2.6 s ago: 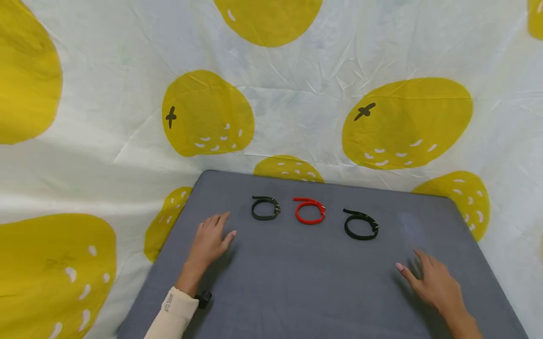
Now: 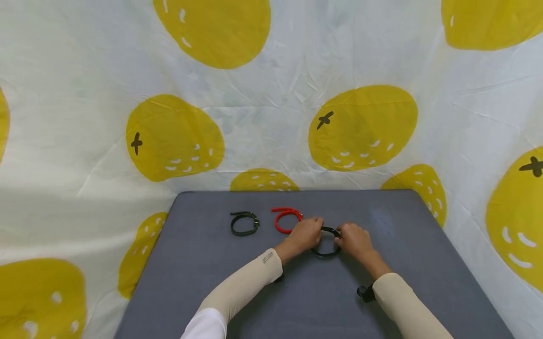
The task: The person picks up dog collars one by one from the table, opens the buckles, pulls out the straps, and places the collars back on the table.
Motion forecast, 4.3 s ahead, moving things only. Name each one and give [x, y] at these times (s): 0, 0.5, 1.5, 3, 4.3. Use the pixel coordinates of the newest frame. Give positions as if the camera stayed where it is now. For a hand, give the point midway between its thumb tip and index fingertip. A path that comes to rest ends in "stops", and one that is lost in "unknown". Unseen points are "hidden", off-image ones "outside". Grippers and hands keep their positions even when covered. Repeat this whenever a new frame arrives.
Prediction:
black dog collar: [327, 241] [313, 233] [277, 249] [280, 252] [282, 255]
left hand: [328, 231] [318, 225] [278, 243] [290, 249] [288, 248]
right hand: [342, 239] [332, 227] [299, 255] [296, 250] [300, 246]

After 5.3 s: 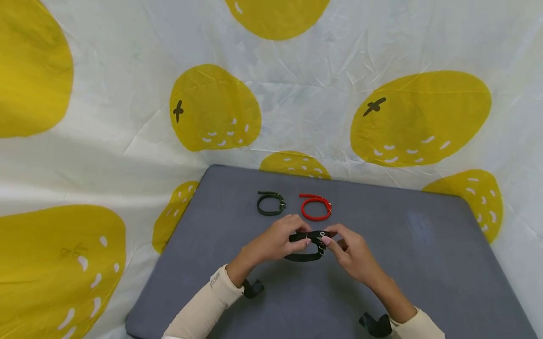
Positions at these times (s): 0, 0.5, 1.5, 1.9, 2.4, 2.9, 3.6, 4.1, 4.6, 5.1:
black dog collar: [307, 246] [306, 247] [311, 250] [315, 243] [316, 242] [319, 238] [320, 238] [326, 235] [324, 237] [320, 241]
left hand: [316, 241] [317, 242] [322, 243] [321, 240] [321, 241] [320, 239] [319, 235] [327, 236] [326, 238] [317, 244]

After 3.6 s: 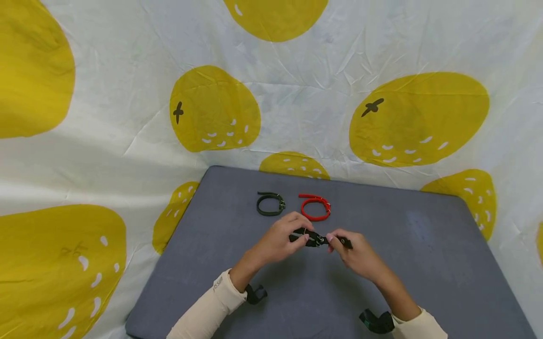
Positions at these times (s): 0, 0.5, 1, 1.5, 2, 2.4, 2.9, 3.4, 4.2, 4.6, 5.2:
black dog collar: [317, 240] [324, 237] [321, 239] [318, 243] [319, 243] [319, 242] [321, 241] [320, 237] [319, 225] [318, 228] [313, 228]
right hand: [333, 244] [332, 241] [330, 241] [324, 248] [323, 246] [321, 246] [325, 245] [327, 241] [332, 230] [329, 229] [326, 227]

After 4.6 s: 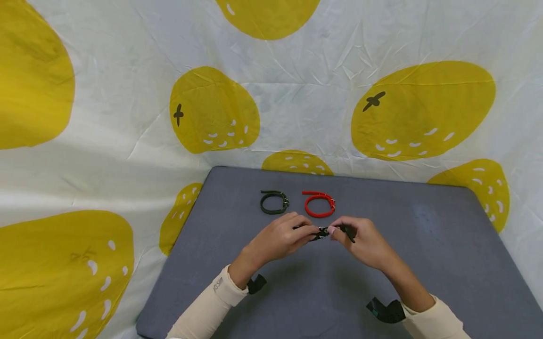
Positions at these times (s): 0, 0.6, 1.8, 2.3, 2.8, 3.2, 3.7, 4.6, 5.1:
black dog collar: [322, 233] [317, 233] [303, 236] [305, 238] [305, 240] [308, 241] [305, 241] [304, 243] [305, 247]
left hand: [321, 238] [318, 238] [316, 236] [315, 233] [317, 234] [313, 230] [312, 233] stops
right hand: [334, 234] [330, 231] [327, 243] stops

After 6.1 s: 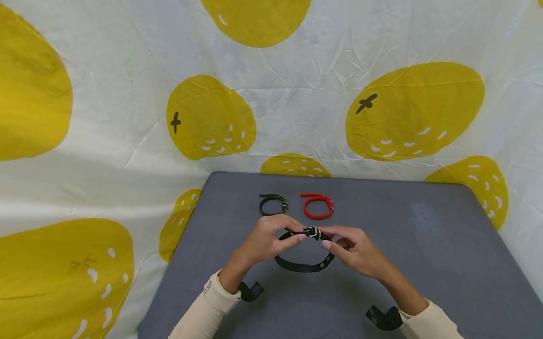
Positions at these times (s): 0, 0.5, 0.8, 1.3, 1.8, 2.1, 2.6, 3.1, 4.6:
black dog collar: [305, 250] [305, 252] [305, 253] [308, 250] [308, 258] [311, 262] [318, 256] [321, 250] [322, 265]
left hand: [309, 239] [309, 244] [308, 243] [305, 237] [301, 236] [300, 236] [289, 232] [285, 226] [282, 233]
right hand: [325, 240] [323, 244] [323, 243] [326, 243] [339, 244] [350, 243] [370, 235] [378, 234] [380, 239]

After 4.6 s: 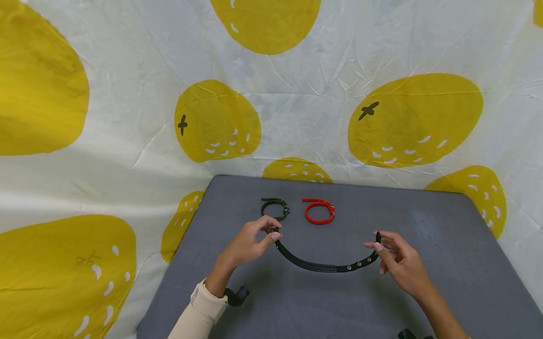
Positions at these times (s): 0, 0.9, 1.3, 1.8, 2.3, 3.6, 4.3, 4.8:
black dog collar: [324, 267] [321, 285] [320, 285] [320, 285] [317, 290] [315, 290] [319, 293] [319, 293]
left hand: [286, 235] [264, 266] [259, 267] [255, 270] [249, 278] [250, 270] [290, 218] [318, 213]
right hand: [382, 242] [392, 289] [393, 297] [393, 307] [393, 312] [397, 303] [358, 222] [336, 213]

